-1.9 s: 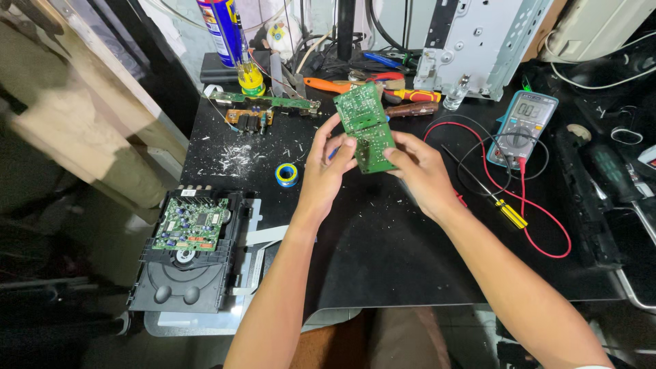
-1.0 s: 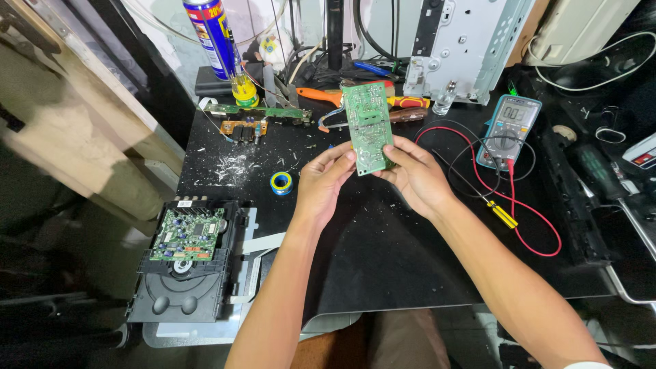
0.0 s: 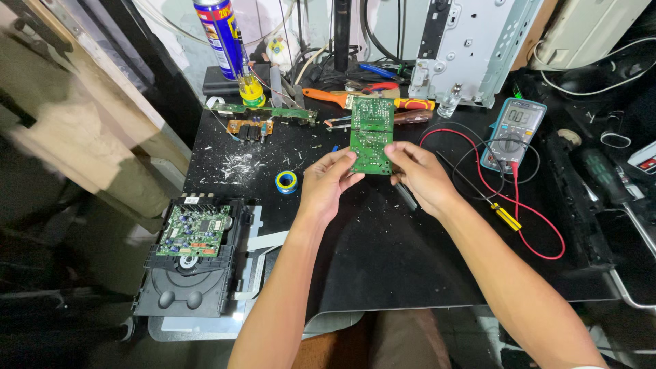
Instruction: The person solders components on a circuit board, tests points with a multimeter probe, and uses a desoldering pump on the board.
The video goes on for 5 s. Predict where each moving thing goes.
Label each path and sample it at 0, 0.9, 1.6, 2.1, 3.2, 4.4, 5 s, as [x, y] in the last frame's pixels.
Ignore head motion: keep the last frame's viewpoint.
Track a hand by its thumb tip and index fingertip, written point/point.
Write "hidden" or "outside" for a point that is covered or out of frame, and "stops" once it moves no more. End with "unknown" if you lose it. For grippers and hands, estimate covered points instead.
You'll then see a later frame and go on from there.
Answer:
green and tan circuit board: [371, 135] [286, 112] [246, 213] [286, 267] [249, 174] [267, 113] [258, 110]
blue-handled soldering iron: hidden hidden hidden [325, 160] [391, 104] [372, 160] [370, 157]
left hand: [351, 155]/[356, 151] [274, 140]/[279, 136] [227, 240]/[233, 233] [264, 291]/[273, 281] [233, 203]/[239, 198] [258, 141]/[261, 134] [250, 138]/[254, 133]
right hand: [388, 148]/[380, 153] [378, 163]/[379, 153] [362, 137]/[364, 131] [317, 182]/[329, 175] [411, 125]/[412, 104] [378, 160]/[375, 154] [379, 158]/[374, 153]

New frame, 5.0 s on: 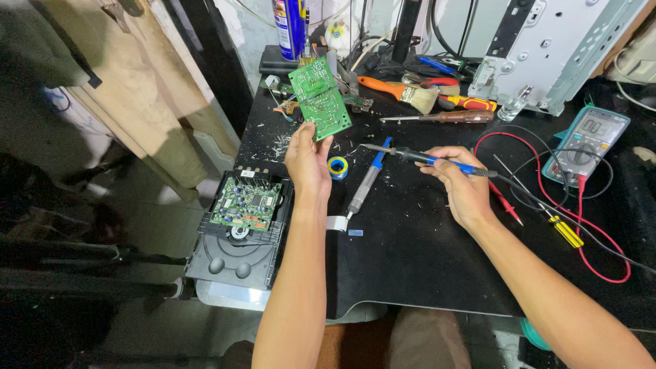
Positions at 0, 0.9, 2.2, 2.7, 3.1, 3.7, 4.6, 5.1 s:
green and tan circuit board: [320, 98] [317, 101] [391, 122] [397, 131] stops
blue-handled soldering iron: [429, 160] [425, 162] [462, 148] [460, 153] stops
left hand: [308, 126]/[311, 121] [305, 128]/[310, 123] [367, 139]/[371, 133] [372, 145]/[375, 140] stops
right hand: [439, 162]/[435, 156] [434, 165]/[430, 157] [486, 151]/[483, 147] [479, 154]/[477, 149] [476, 154]/[474, 150] stops

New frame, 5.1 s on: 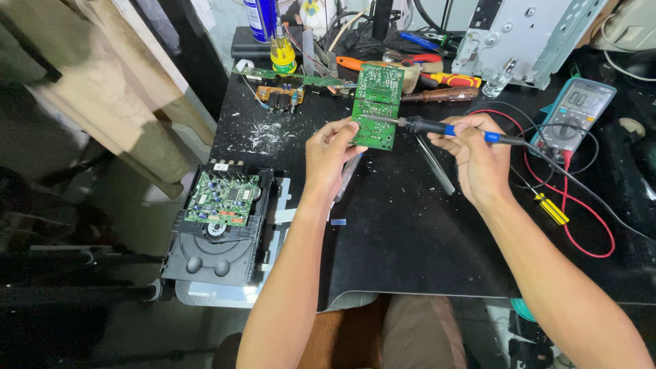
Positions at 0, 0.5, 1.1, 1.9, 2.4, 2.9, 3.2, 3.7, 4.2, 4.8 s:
green and tan circuit board: [376, 107] [396, 128] [406, 157] [405, 166] stops
blue-handled soldering iron: [441, 128] [476, 112] [484, 110] [469, 108] [464, 110] [463, 106] [459, 104] [453, 95] [416, 125] [462, 93]
blue and yellow solder spool: hidden [312, 156] [312, 156] [312, 156] [312, 152] [324, 139] [333, 134] [373, 152] [378, 158] [348, 145]
left hand: [354, 124]/[358, 119] [361, 132]/[369, 134] [373, 146]/[380, 151] [375, 153]/[376, 146] [321, 147]/[316, 127] [335, 145]/[332, 125] [333, 133]/[343, 124] [392, 151]/[388, 145] [395, 158]/[393, 151] [364, 143]/[364, 134]
right hand: [461, 127]/[457, 127] [499, 111]/[493, 109] [507, 108]/[502, 108] [500, 103]/[489, 106] [498, 101]/[488, 107] [493, 97]/[486, 100] [492, 96]/[481, 98] [450, 119]/[458, 107] [406, 160]/[413, 148] [457, 118]/[456, 100]

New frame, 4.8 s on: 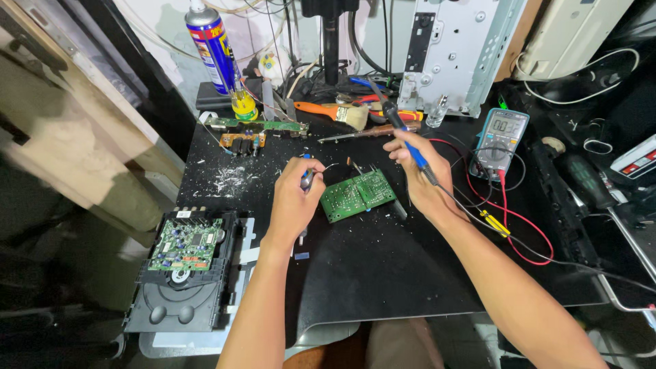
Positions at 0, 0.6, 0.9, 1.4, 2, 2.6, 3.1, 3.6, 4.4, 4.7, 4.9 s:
blue-handled soldering iron: [400, 126] [404, 146] [404, 156] stops
left hand: [322, 177]/[320, 169] [306, 177]/[307, 170] [311, 184]/[316, 175] [314, 187]/[317, 175] [316, 189]/[318, 177] [317, 188]/[319, 177] [312, 184]/[314, 172] [307, 176]/[310, 168] [319, 191]/[322, 183] stops
right hand: [398, 148]/[397, 132] [431, 131]/[411, 140] [419, 141]/[410, 151] stops

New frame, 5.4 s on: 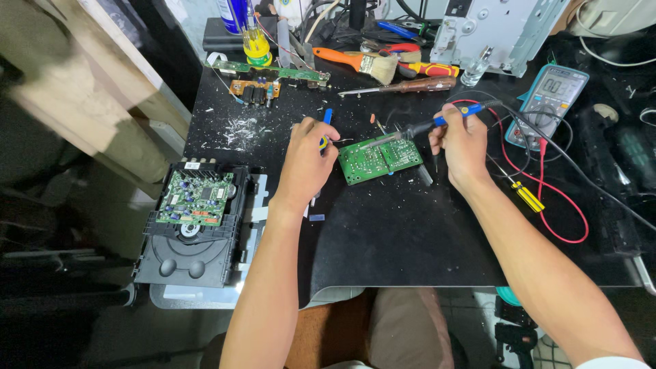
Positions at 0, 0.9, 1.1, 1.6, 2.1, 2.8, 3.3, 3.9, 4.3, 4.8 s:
green and tan circuit board: [380, 158] [380, 158] [380, 158] [384, 155] [396, 118] [382, 127] [385, 124] [380, 120] [371, 115] [376, 120]
blue-handled soldering iron: [430, 124] [441, 98] [439, 91] [447, 91] [471, 77] [455, 88] [444, 92] [435, 93] [440, 93] [450, 90]
blue and yellow solder spool: [324, 142] [301, 136] [301, 139] [298, 144] stops
left hand: [330, 148]/[335, 137] [304, 146]/[305, 120] [303, 149]/[302, 125] [380, 184]/[366, 130] [380, 148]/[360, 111] [344, 122]/[389, 125] [351, 124]/[393, 124] [343, 118]/[389, 116] [332, 116]/[382, 114] [336, 119]/[382, 116]
right hand: [449, 106]/[439, 118] [471, 95]/[455, 93] [452, 100]/[447, 84] [444, 109]/[439, 93] [448, 115]/[464, 90] [402, 141]/[451, 103] [390, 162]/[442, 109] [383, 170]/[431, 112] [389, 162]/[437, 110] [393, 155]/[446, 108]

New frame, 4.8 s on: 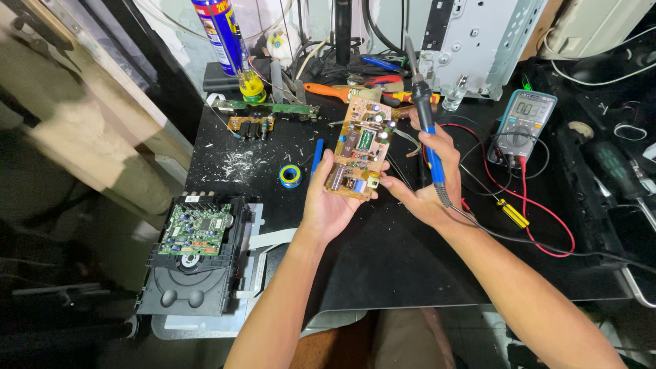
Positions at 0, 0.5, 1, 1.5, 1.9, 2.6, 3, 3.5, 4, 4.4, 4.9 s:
green and tan circuit board: [362, 149] [373, 153] [375, 154] [382, 159] [382, 159] [369, 161] [384, 159] [384, 159] [379, 161] [380, 160] [376, 146]
blue-handled soldering iron: [426, 120] [435, 117] [435, 117] [437, 118] [434, 114] [438, 112] [430, 114] [434, 113] [429, 113] [427, 112] [446, 109]
left hand: [325, 150]/[368, 144] [337, 156]/[370, 152] [340, 157]/[370, 153] [356, 164]/[379, 152] [355, 163]/[379, 154] [340, 152]/[383, 154] [357, 164]/[381, 152] [358, 163]/[382, 151] [353, 162]/[381, 155] [360, 169]/[378, 154] [380, 178]/[357, 152]
right hand: [380, 180]/[423, 137] [385, 173]/[431, 132] [387, 171]/[432, 131] [384, 173]/[432, 132] [385, 170]/[432, 129] [398, 160]/[437, 123] [385, 173]/[431, 125] [385, 172]/[433, 127] [392, 166]/[429, 123] [385, 172]/[427, 123] [413, 151]/[446, 116]

